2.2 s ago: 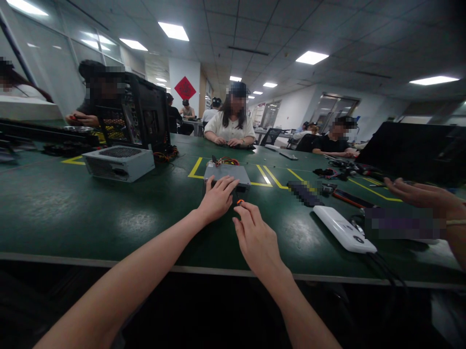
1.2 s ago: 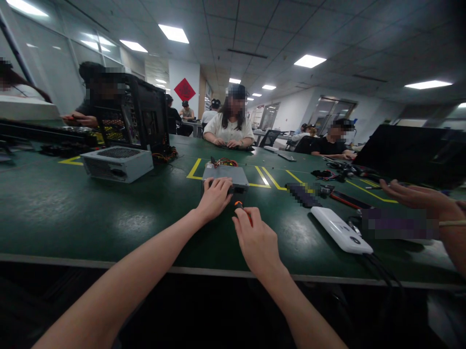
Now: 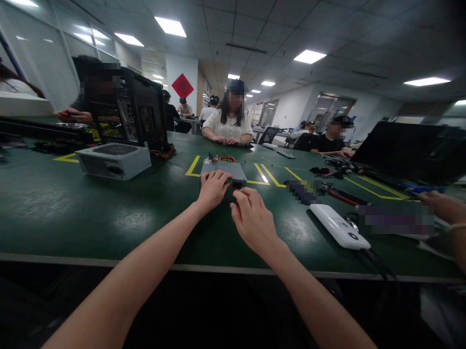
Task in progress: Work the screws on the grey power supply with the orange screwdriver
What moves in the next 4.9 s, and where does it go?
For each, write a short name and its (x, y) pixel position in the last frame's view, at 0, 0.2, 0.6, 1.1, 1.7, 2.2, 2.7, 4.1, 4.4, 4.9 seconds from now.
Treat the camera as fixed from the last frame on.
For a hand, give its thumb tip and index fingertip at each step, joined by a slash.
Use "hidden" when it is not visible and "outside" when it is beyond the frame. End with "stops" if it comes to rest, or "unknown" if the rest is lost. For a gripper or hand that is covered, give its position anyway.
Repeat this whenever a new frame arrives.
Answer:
right hand: (235, 206)/(233, 196) (237, 213)/(227, 209) (238, 213)/(233, 206) (237, 213)/(234, 208) (239, 211)/(236, 207) (241, 208)/(239, 203) (241, 211)/(237, 206) (239, 208)/(237, 204) stops

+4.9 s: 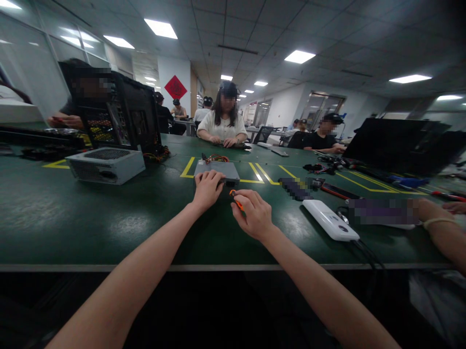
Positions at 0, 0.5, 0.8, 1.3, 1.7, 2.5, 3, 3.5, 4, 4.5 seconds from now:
right hand: (233, 206)/(231, 201) (234, 207)/(231, 203) (234, 206)/(231, 201) (236, 204)/(234, 197) (237, 204)/(236, 195) (234, 204)/(236, 196) (237, 202)/(238, 193) (234, 206)/(231, 199) (232, 207)/(231, 204) (231, 210)/(229, 207)

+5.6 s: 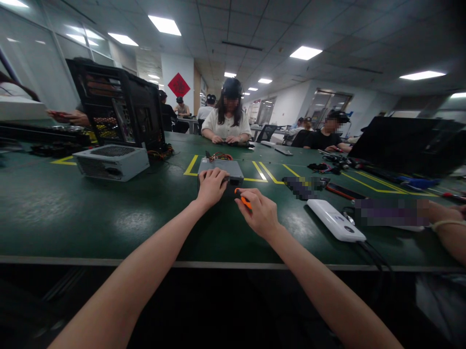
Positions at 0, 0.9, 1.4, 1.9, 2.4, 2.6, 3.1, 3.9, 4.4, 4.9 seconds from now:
orange and black screwdriver: (240, 195) (260, 188) (257, 196) (257, 196) (258, 196) (258, 196) (255, 192) (264, 187) (261, 188) (253, 194)
left hand: (226, 181)/(229, 177) (221, 182)/(226, 176) (222, 201)/(223, 202) (225, 201)/(226, 204) (227, 202)/(229, 202) (228, 203)/(230, 202) (227, 200)/(230, 195) (228, 196)/(229, 192) stops
right hand: (239, 203)/(239, 196) (265, 191)/(269, 189) (260, 189)/(263, 189) (260, 189)/(263, 189) (261, 189)/(265, 189) (261, 189)/(264, 189) (255, 190)/(262, 186) (264, 188)/(271, 183) (260, 189)/(265, 185) (250, 199)/(253, 192)

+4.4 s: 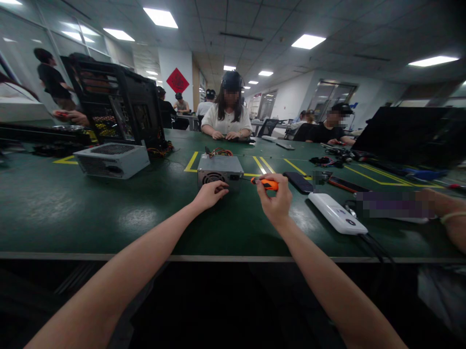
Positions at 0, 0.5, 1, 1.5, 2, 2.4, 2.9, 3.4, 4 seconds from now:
orange and black screwdriver: (260, 182) (252, 188) (252, 191) (253, 191) (253, 188) (254, 197) (253, 199) (252, 195) (253, 192)
left hand: (228, 191)/(229, 188) (226, 190)/(230, 187) (229, 187)/(234, 179) (229, 185)/(233, 176) (229, 186)/(232, 180) (231, 198)/(231, 198) (229, 197)/(229, 197) (232, 191)/(236, 181) (231, 190)/(236, 179)
right hand: (259, 184)/(265, 179) (250, 194)/(252, 187) (249, 197)/(251, 193) (249, 195)/(251, 193) (251, 190)/(257, 184) (247, 196)/(250, 196) (246, 197)/(248, 196) (246, 197)/(249, 200) (248, 193)/(249, 192)

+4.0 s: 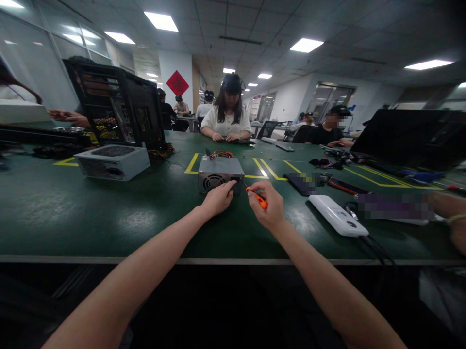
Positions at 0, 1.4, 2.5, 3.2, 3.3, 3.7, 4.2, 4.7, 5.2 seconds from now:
orange and black screwdriver: (254, 195) (252, 193) (254, 192) (256, 192) (258, 193) (255, 192) (261, 193) (263, 213) (251, 221)
left hand: (232, 192)/(237, 181) (231, 193)/(237, 181) (235, 195)/(242, 182) (236, 195)/(241, 182) (236, 195)/(242, 182) (236, 196)/(241, 182) (236, 195)/(242, 181) (227, 199)/(230, 198) (234, 190)/(235, 193)
right hand: (250, 195)/(251, 194) (254, 197)/(252, 190) (255, 194)/(255, 186) (257, 193)/(258, 184) (257, 190)/(260, 182) (254, 191)/(258, 184) (261, 198)/(264, 188) (264, 217)/(268, 209) (253, 229)/(254, 220)

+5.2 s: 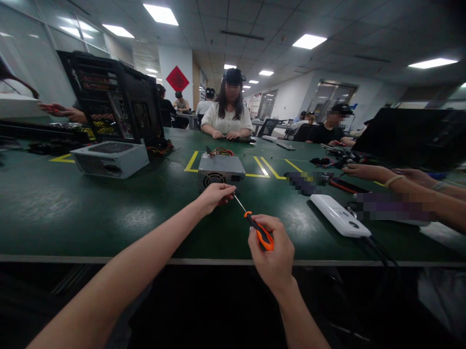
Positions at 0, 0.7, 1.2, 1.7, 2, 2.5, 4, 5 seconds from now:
orange and black screwdriver: (253, 221) (246, 218) (245, 217) (241, 207) (239, 202) (238, 200) (239, 187) (243, 188)
left hand: (235, 189)/(236, 192) (235, 187)/(235, 191) (235, 187)/(234, 191) (231, 181)/(233, 186) (229, 184)/(232, 186) (229, 184)/(232, 185) (223, 180)/(227, 175) (223, 182)/(229, 176)
right hand: (254, 230)/(256, 221) (247, 229)/(243, 225) (247, 230)/(241, 227) (242, 218)/(236, 216) (240, 209)/(236, 207) (238, 206)/(234, 205) (240, 195)/(237, 186) (243, 193)/(243, 183)

